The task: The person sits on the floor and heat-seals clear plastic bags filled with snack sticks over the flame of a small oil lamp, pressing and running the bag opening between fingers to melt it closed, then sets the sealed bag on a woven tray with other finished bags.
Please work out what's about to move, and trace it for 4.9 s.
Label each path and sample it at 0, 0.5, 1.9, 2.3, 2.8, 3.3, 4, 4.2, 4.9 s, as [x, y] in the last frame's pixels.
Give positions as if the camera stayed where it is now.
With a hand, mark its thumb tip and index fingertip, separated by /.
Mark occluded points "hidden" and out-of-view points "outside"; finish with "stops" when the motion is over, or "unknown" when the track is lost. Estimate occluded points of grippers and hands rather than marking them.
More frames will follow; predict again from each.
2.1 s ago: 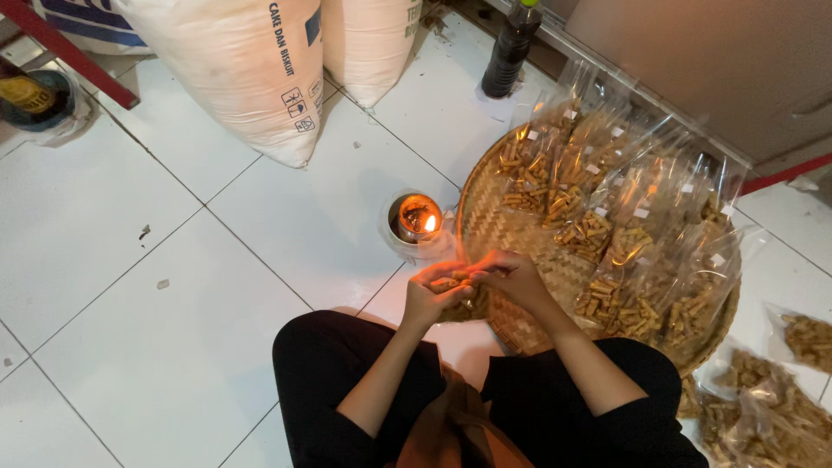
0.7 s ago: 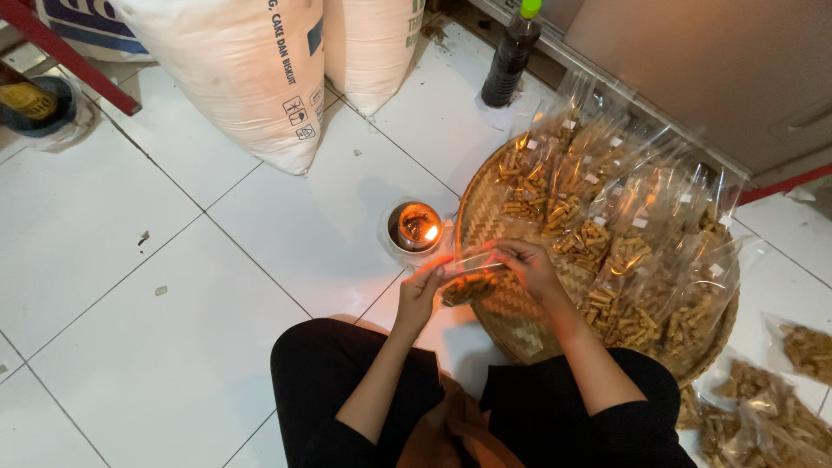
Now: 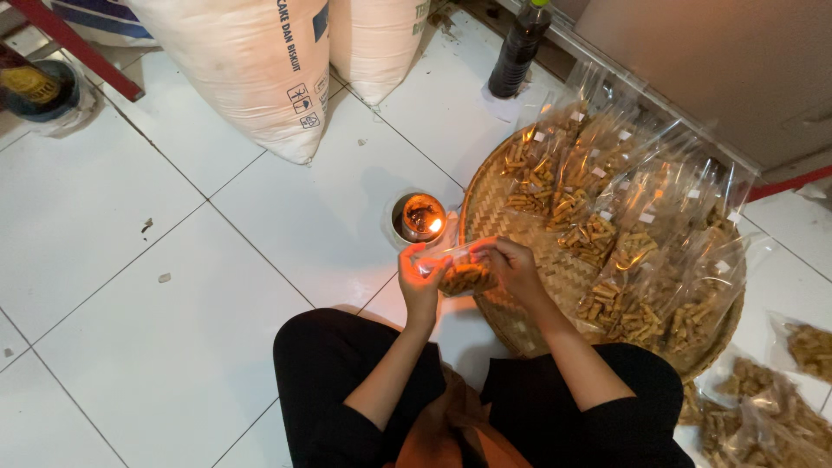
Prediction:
clear plastic bag of snack sticks: [464, 274] [465, 277] [451, 277] [451, 279] [453, 279] [450, 281] [450, 285] stops
left hand: [447, 261]/[427, 248] [446, 258]/[444, 252] [429, 247]/[429, 243] [426, 249]/[428, 247] [428, 251]/[430, 250] [426, 256]/[424, 255] [429, 266]/[428, 266] [429, 267]/[428, 267] [421, 271]/[422, 271]
right hand: [484, 246]/[471, 246] [484, 244]/[471, 245] [440, 236]/[444, 231] [443, 238]/[448, 233] [445, 237]/[442, 235] [440, 237]/[436, 235] [443, 238]/[435, 244] [442, 237]/[435, 248] [441, 237]/[433, 253]

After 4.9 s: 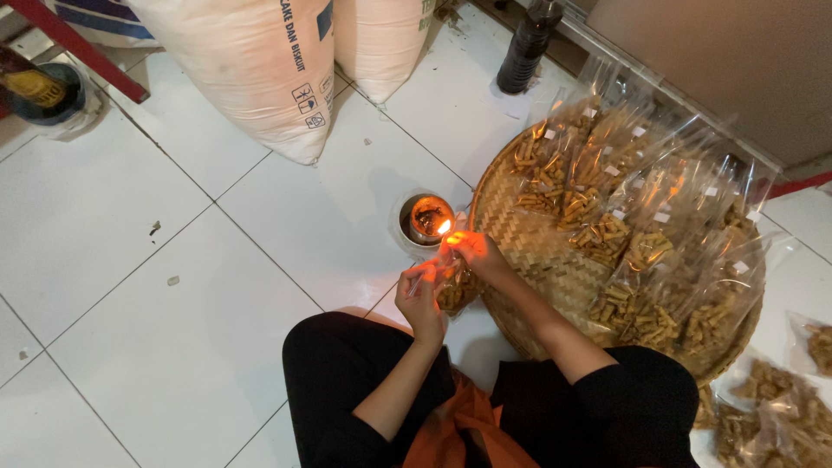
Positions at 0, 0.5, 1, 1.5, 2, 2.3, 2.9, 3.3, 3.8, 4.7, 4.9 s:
clear plastic bag of snack sticks: [455, 287] [459, 285] [466, 281] [469, 280] [470, 278] [466, 274] [466, 268] [467, 267] [471, 267] stops
left hand: [429, 271]/[430, 271] [434, 272]/[433, 270] [452, 269]/[452, 266] [448, 262]/[449, 260] [443, 255]/[444, 253] [440, 250]/[439, 251] [439, 243]/[441, 243] stops
right hand: [449, 236]/[441, 253] [456, 245]/[449, 245] [470, 258]/[471, 254] [484, 235]/[479, 244] [477, 237]/[463, 243] [467, 235]/[462, 237] [470, 223]/[464, 224] [476, 227]/[470, 229] [485, 234]/[483, 232] [496, 246]/[500, 245] [497, 247]/[501, 248]

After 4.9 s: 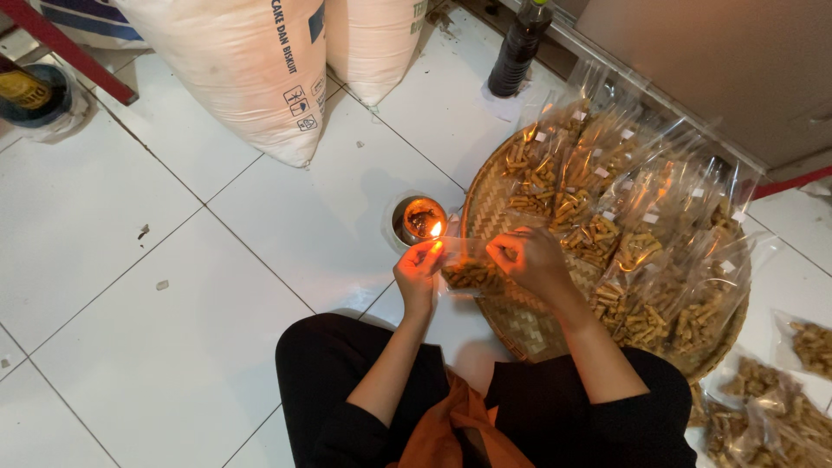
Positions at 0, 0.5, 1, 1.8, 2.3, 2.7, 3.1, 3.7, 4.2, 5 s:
clear plastic bag of snack sticks: [469, 270] [469, 271] [470, 273] [481, 276] [487, 276] [701, 278] [755, 391] [775, 396] stops
clear plastic bag of snack sticks: [698, 317] [698, 317] [698, 317] [698, 317] [698, 317] [698, 317] [698, 317] [687, 327] [699, 317] [578, 305]
left hand: [434, 246]/[438, 243] [433, 247]/[437, 242] [432, 248]/[438, 244] [464, 265]/[467, 260] [465, 268]/[467, 261] [483, 278]/[483, 270] [475, 275]/[476, 269] [454, 282]/[453, 276] [469, 287]/[469, 282] [467, 323]/[463, 257]
right hand: [490, 249]/[494, 250] [493, 250]/[499, 251] [497, 252]/[503, 252] [478, 273]/[480, 251] [508, 256]/[505, 251] [756, 317]/[762, 305] [800, 380]/[801, 399] [689, 261]/[704, 266] [732, 283]/[750, 295] [621, 304]/[606, 294]

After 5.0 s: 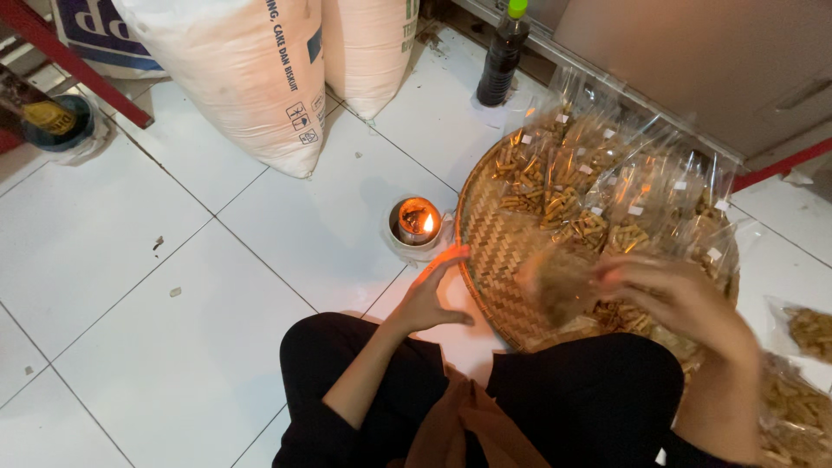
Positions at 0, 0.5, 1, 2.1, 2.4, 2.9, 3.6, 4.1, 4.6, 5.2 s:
clear plastic bag of snack sticks: [562, 285] [475, 274] [477, 271] [466, 310] [467, 276] [460, 285] [456, 294] [457, 294] [455, 283] [461, 275]
left hand: [467, 322]/[461, 258] [459, 315]/[462, 281] [462, 304]/[452, 282] [455, 302]/[471, 295] [461, 306]/[458, 276] [462, 294]/[464, 281] [457, 286]/[454, 265] [458, 282]/[455, 275] [441, 271]/[450, 271] [423, 264]/[436, 264]
right hand: [614, 294]/[599, 285] [511, 286]/[515, 218] [477, 304]/[469, 270] [467, 311]/[460, 294] [474, 288]/[476, 264] [478, 283]/[468, 263] [473, 269]/[464, 263] [474, 269]/[466, 267] [489, 253]/[471, 267] [482, 242]/[474, 247]

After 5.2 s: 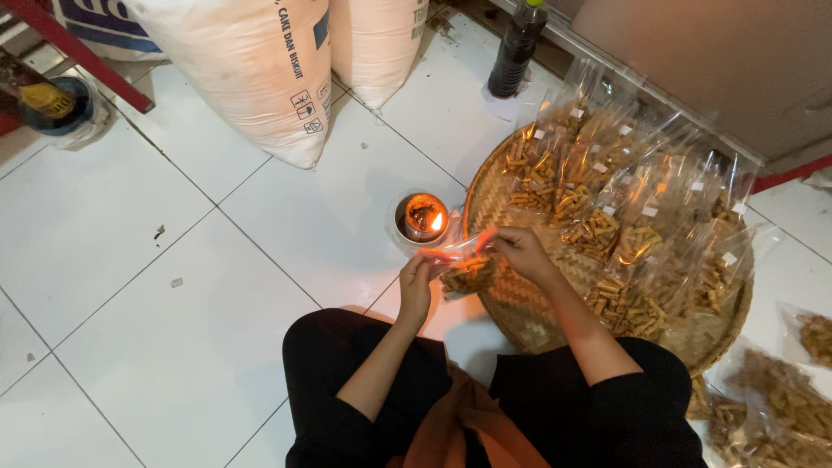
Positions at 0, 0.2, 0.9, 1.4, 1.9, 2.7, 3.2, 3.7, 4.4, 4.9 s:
left hand: [427, 258]/[440, 258] [430, 259]/[435, 255] [441, 252]/[444, 251] [444, 251]/[444, 248] [436, 251]/[438, 250] [432, 243]/[436, 240] [431, 246]/[433, 245] [429, 254]/[430, 251] [424, 257]/[425, 255] [424, 262]/[426, 261]
right hand: [488, 238]/[479, 243] [479, 236]/[470, 239] [474, 239]/[464, 244] [457, 244]/[454, 241] [450, 245]/[449, 241] [446, 238]/[448, 233] [445, 236]/[451, 232] [446, 238]/[444, 238] stops

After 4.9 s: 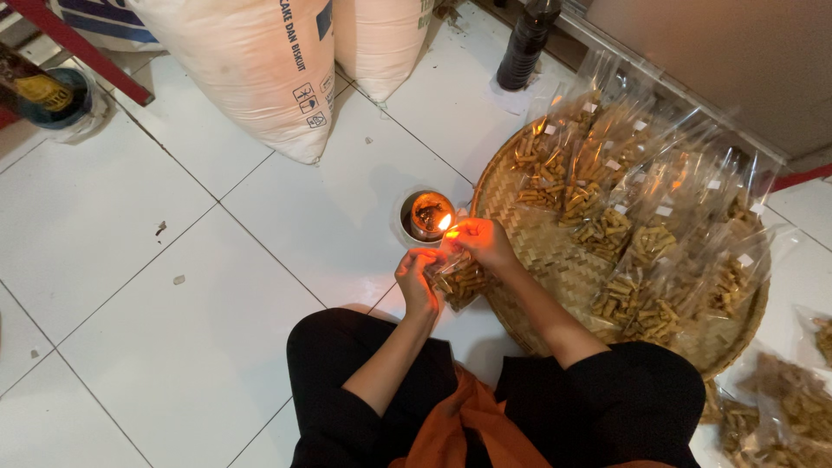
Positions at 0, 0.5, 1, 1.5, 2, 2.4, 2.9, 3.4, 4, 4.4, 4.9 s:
clear plastic bag of snack sticks: [462, 279] [458, 280] [459, 279] [459, 281] [461, 279] [470, 278] [471, 278] [471, 271] stops
left hand: [429, 259]/[431, 257] [428, 261]/[427, 261] [427, 264]/[426, 263] [426, 266]/[426, 264] [431, 256]/[433, 254] [461, 257]/[458, 252] [457, 252]/[453, 250] [442, 241]/[442, 245] stops
right hand: [453, 235]/[448, 237] [451, 234]/[447, 241] [452, 231]/[445, 244] [452, 231]/[446, 244] [464, 229]/[458, 228] [469, 255]/[468, 246] [503, 216]/[499, 213] [474, 223]/[472, 229] [477, 225]/[477, 228] [484, 227]/[485, 232] [492, 231]/[493, 231]

